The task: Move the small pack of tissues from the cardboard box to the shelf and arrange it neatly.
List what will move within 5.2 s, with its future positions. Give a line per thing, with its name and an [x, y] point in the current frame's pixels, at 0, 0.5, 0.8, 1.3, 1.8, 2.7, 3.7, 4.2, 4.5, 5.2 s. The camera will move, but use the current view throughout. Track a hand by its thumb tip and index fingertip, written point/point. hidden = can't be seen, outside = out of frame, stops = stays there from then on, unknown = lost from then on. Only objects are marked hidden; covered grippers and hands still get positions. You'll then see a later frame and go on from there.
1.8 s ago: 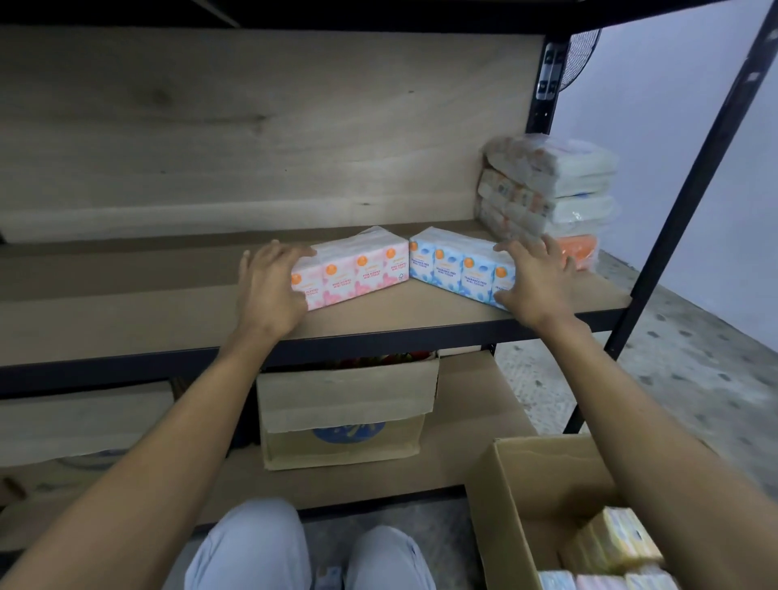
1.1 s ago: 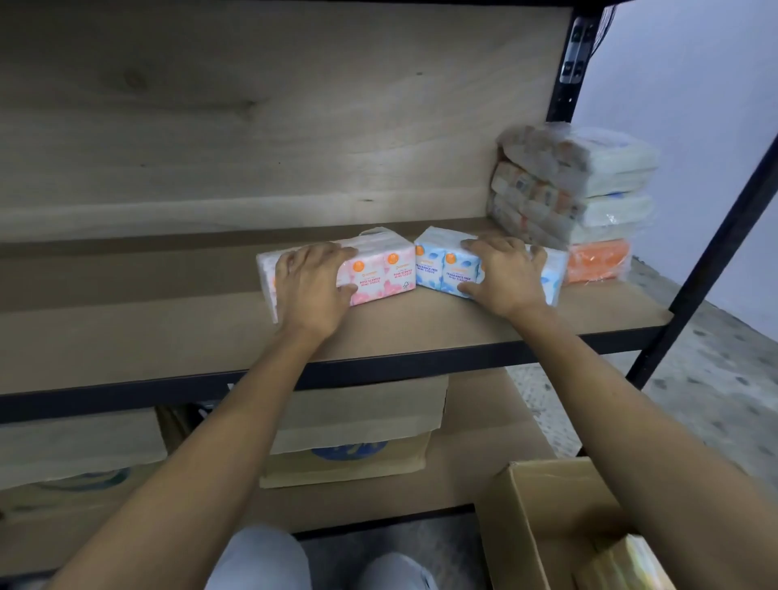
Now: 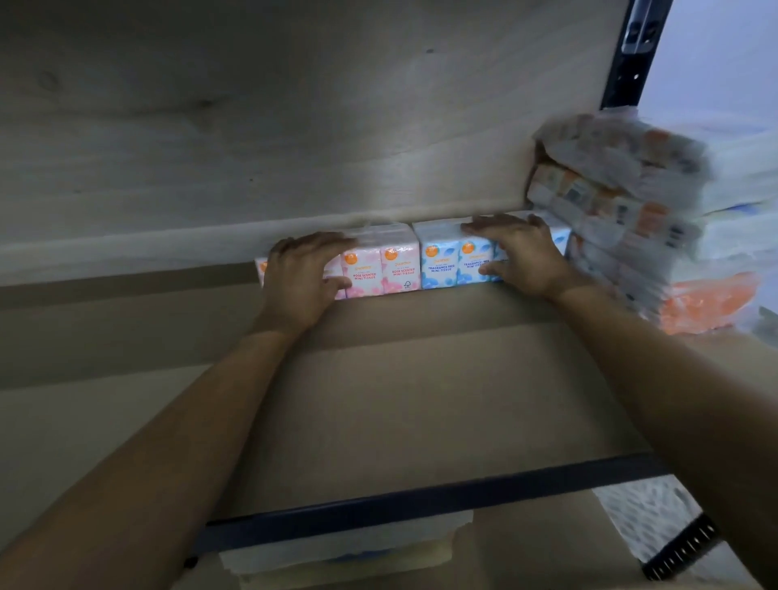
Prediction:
pink tissue pack: [340, 264] [341, 243] [341, 243] [341, 243] [330, 252] stops
blue tissue pack: [491, 249] [478, 234] [479, 232] [478, 235] [473, 226] stops
left hand: [347, 286]/[348, 242] [348, 261]/[346, 223] [350, 259]/[346, 220] [350, 259]/[349, 217] [368, 285]/[359, 245] outside outside outside outside outside
right hand: [484, 267]/[468, 220] [469, 247]/[456, 204] [469, 246]/[456, 203] [466, 245]/[459, 200] [468, 288]/[469, 256] outside outside outside outside outside

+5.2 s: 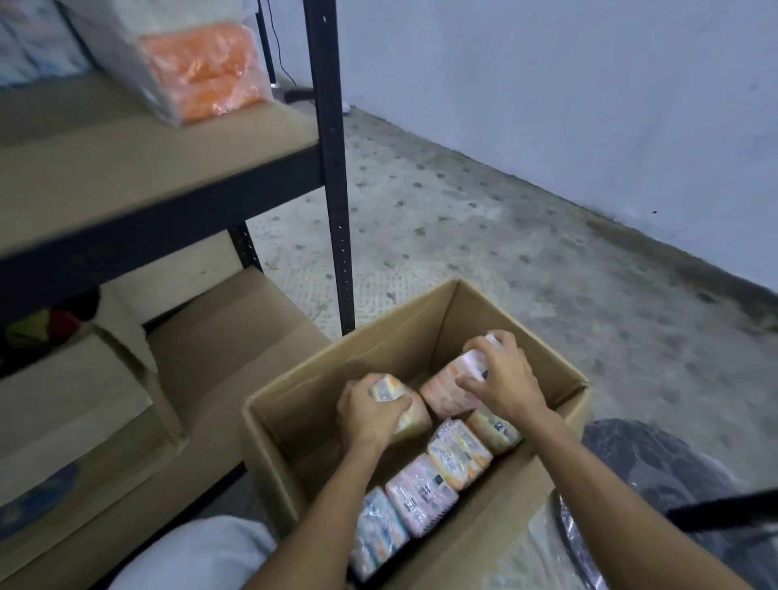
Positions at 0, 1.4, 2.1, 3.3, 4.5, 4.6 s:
pale yellow tissue pack: [396, 408] hidden outside outside outside outside
pink tissue pack: [459, 381] hidden outside outside outside outside

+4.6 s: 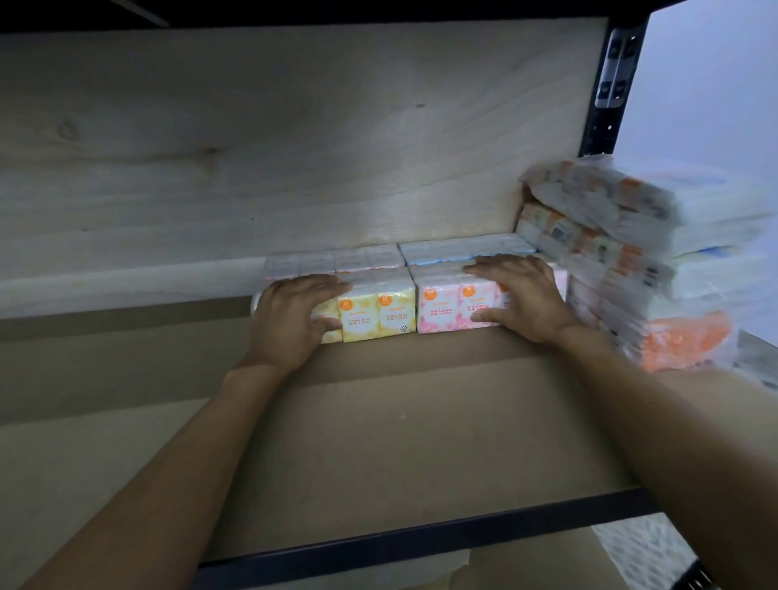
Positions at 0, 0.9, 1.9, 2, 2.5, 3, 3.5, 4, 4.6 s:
left hand: [339, 323]/[344, 284] [338, 321]/[347, 282] [429, 445]/[421, 388] [468, 488]/[459, 425] outside outside outside outside outside
right hand: [472, 317]/[468, 269] [470, 312]/[467, 261] [514, 427]/[511, 382] [537, 470]/[528, 421] outside outside outside outside outside

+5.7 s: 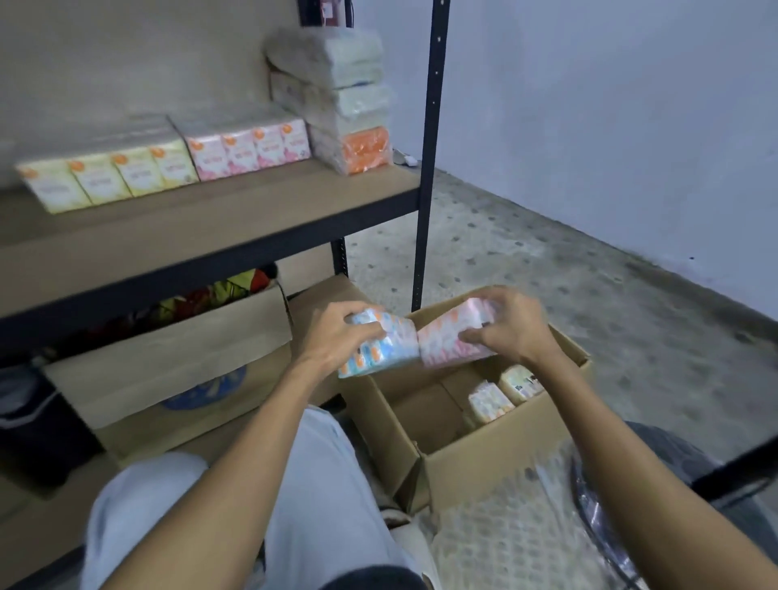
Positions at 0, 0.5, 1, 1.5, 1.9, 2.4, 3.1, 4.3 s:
blue tissue pack: [378, 343] [295, 246] [130, 177] [70, 214] [80, 208] [83, 207] [81, 199] [116, 178]
pink tissue pack: [459, 332] [439, 224] [317, 157] [223, 182] [225, 181] [232, 181] [261, 169] [263, 156]
left hand: [382, 331]/[384, 312] [289, 230]/[295, 197] [124, 179]/[119, 131] [62, 246]/[52, 190] [65, 254]/[68, 199] [94, 216]/[79, 179] [105, 214]/[83, 167] [122, 189]/[118, 160]
right hand: [461, 334]/[469, 298] [450, 227]/[467, 176] [335, 165]/[353, 108] [246, 203]/[253, 160] [263, 218]/[263, 173] [247, 202]/[237, 155] [250, 188]/[247, 142] [257, 170]/[250, 136]

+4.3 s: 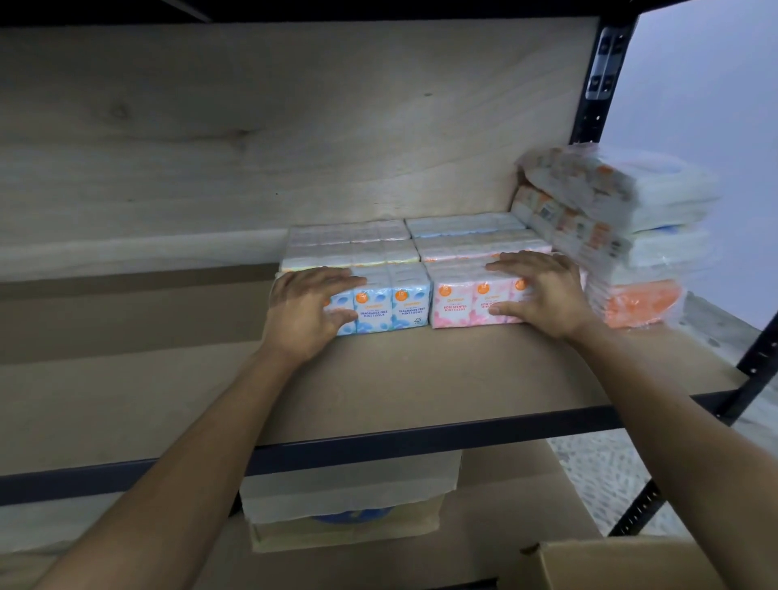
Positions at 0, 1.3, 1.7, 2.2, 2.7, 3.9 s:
left hand: [354, 311]/[360, 279] [352, 311]/[362, 268] [377, 324]/[374, 286] [469, 425]/[459, 376] outside/[684, 578] outside
right hand: [490, 309]/[490, 265] [486, 305]/[485, 258] [489, 332]/[490, 290] [521, 426]/[516, 396] outside outside

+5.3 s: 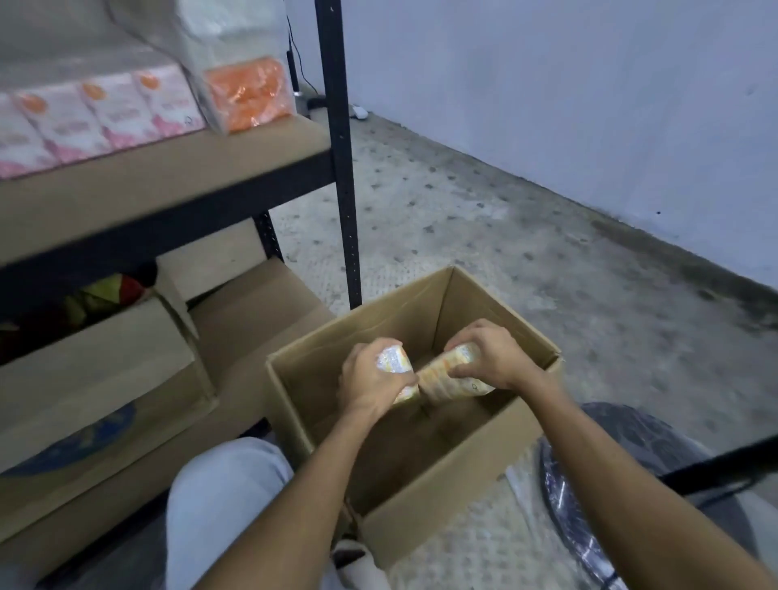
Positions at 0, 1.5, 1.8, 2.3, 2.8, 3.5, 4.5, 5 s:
yellow-orange tissue pack: [395, 371] hidden hidden outside outside outside outside outside
yellow-orange tissue pack: [455, 375] outside outside [25, 166] [56, 156] [88, 142] [94, 126] [96, 126]
right hand: [449, 376]/[444, 353] outside [22, 180]/[13, 106] [92, 183]/[56, 117] outside [82, 177]/[22, 109] [97, 158]/[33, 93] [97, 158]/[37, 93]

